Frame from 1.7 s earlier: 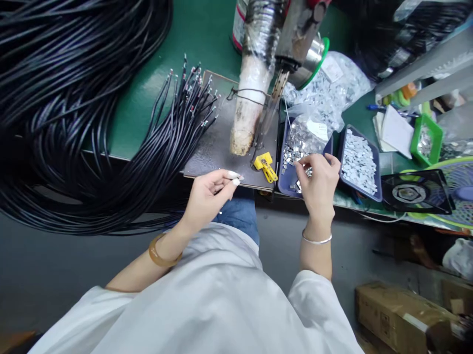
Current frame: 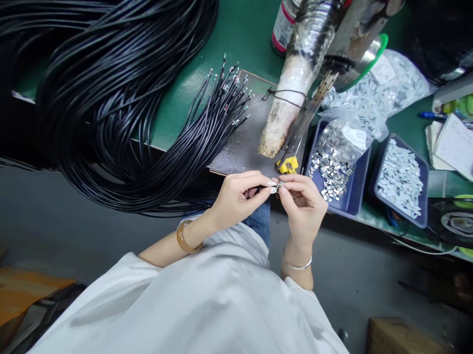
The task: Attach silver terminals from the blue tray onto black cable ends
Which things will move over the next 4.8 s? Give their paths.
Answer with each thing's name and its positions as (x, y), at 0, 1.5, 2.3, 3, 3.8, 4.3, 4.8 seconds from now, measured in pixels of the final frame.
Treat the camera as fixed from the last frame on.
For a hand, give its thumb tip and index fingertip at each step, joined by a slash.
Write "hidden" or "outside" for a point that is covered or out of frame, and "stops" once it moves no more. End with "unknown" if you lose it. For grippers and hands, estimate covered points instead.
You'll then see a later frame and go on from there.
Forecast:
black cable: (256, 189) (256, 174) (256, 174) (257, 174) (257, 176) (256, 182) (256, 188)
small silver terminal: (280, 185) (280, 170) (280, 171) (280, 170) (282, 171) (285, 180) (277, 186)
left hand: (274, 188)/(277, 192) (277, 173)/(273, 177) (276, 174)/(271, 178) (275, 175)/(271, 177) (276, 176)/(273, 180) (275, 183)/(274, 186) (278, 190)/(271, 191)
right hand: (280, 187)/(279, 187) (281, 186)/(281, 189) (281, 183)/(281, 185) (281, 182)/(282, 184) (280, 182)/(281, 181) (288, 185)/(288, 182) (279, 185)/(279, 188)

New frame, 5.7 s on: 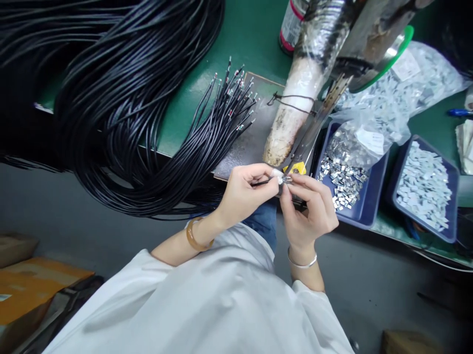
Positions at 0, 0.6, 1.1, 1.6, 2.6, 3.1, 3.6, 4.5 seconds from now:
black cable: (261, 182) (262, 196) hidden hidden hidden hidden hidden hidden
black cable: hidden hidden (233, 136) (258, 229) (260, 197) (256, 199) (256, 187) (261, 183)
small silver terminal: (287, 179) (289, 197) hidden hidden hidden hidden hidden hidden
small silver terminal: hidden hidden hidden (330, 184) (288, 194) (281, 192) (287, 184) (287, 180)
left hand: (281, 181)/(281, 185) (281, 199)/(283, 203) (233, 138)/(235, 134) (277, 242)/(279, 247) (284, 200)/(283, 200) (283, 202)/(274, 206) (281, 193)/(277, 195) (281, 186)/(278, 189)

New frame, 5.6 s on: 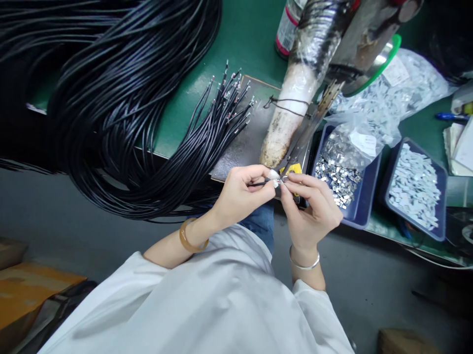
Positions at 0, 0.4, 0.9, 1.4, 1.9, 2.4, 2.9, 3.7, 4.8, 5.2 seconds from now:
black cable: (258, 184) (259, 184) (258, 185) (257, 181) (256, 190) (254, 193) (263, 203) (258, 187) (258, 229) hidden
small silver terminal: (284, 179) (284, 180) (285, 183) (284, 175) (284, 190) (278, 196) (290, 209) (284, 186) (282, 235) hidden
left hand: (278, 184)/(274, 189) (279, 185)/(275, 191) (279, 188)/(278, 190) (276, 181)/(276, 186) (279, 198)/(277, 197) (284, 200)/(272, 203) (283, 218)/(281, 221) (279, 188)/(277, 193) (273, 233)/(280, 232) (227, 146)/(226, 126)
right hand: (284, 187)/(284, 186) (284, 187)/(284, 188) (283, 192)/(285, 193) (283, 185)/(282, 185) (288, 192)/(284, 190) (287, 201)/(278, 197) unknown

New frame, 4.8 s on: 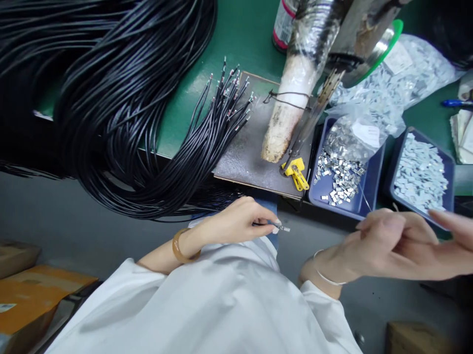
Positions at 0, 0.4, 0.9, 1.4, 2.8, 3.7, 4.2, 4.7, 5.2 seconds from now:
black cable: hidden (222, 137) (181, 138) (184, 58) (261, 194) (259, 187) (260, 183) (260, 174) (260, 175)
small silver terminal: hidden hidden hidden hidden (285, 188) (293, 186) (284, 182) (285, 174) (286, 175)
left hand: (277, 227)/(284, 227) (228, 143)/(226, 123) (194, 150)/(186, 127) (211, 54)/(214, 32) (286, 198)/(284, 197) (285, 193)/(280, 193) (280, 185)/(277, 190) (279, 176)/(276, 182) (278, 178)/(276, 184)
right hand: (387, 205)/(406, 192) (328, 176)/(329, 180) (327, 180)/(330, 186) (331, 180)/(333, 187) (288, 193)/(286, 192) (297, 197)/(298, 196) (286, 192)/(289, 195) (286, 185)/(286, 190) (285, 187)/(285, 191)

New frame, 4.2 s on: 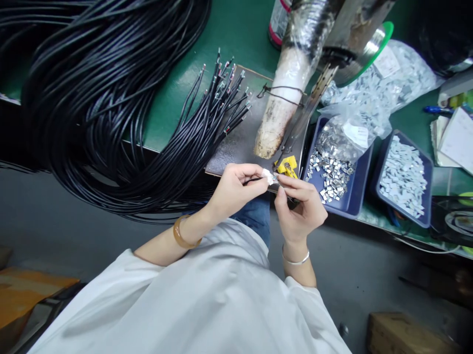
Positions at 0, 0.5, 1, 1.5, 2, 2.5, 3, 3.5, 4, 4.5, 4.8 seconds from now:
black cable: (252, 180) (252, 170) (252, 172) (252, 172) (254, 174) (254, 173) (253, 172) (254, 174) (255, 185) (249, 179) (250, 178)
left hand: (272, 183)/(269, 187) (271, 173)/(268, 179) (270, 175)/(269, 181) (270, 174)/(269, 179) (271, 176)/(271, 176) (273, 178)/(271, 177) (273, 175)/(273, 176) (273, 177)/(273, 177) (274, 189)/(272, 188) (274, 181)/(278, 180) (274, 178)/(276, 180)
right hand: (278, 190)/(281, 192) (278, 182)/(278, 187) (277, 184)/(277, 188) (277, 183)/(276, 187) (278, 181)/(278, 184) (278, 181)/(277, 184) (277, 179)/(276, 182) (277, 182)/(279, 186) (285, 180)/(288, 182) (278, 182)/(277, 183) (277, 181)/(278, 182)

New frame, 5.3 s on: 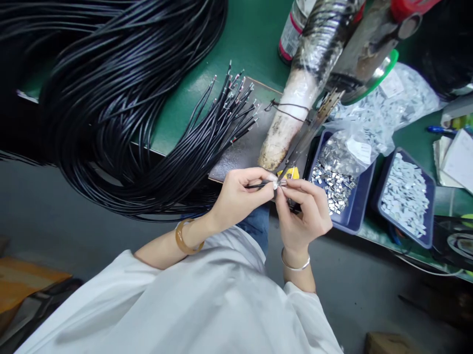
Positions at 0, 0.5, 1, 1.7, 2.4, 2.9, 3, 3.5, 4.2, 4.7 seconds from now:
black cable: (256, 185) (258, 198) (247, 202) (250, 190) (254, 186) (253, 186) (251, 188) (248, 224) hidden hidden
black cable: hidden hidden hidden hidden hidden hidden hidden hidden (186, 171) (252, 195)
small silver terminal: (283, 182) (285, 194) (277, 196) (279, 190) (281, 183) (280, 184) (278, 185) (271, 229) hidden hidden
left hand: (275, 185)/(276, 188) (279, 202)/(279, 201) (269, 205)/(275, 207) (271, 193)/(275, 194) (274, 187)/(275, 188) (278, 189)/(277, 190) (277, 189)/(275, 193) (258, 226)/(265, 224) (214, 167)/(225, 169) (272, 201)/(268, 200)
right hand: (279, 190)/(280, 190) (287, 195)/(291, 198) (270, 204)/(269, 203) (301, 203)/(307, 198) (279, 190)/(280, 191) (277, 195)/(280, 198) (275, 195)/(276, 198) (348, 211)/(358, 207) (320, 191)/(327, 195) (285, 202)/(286, 203)

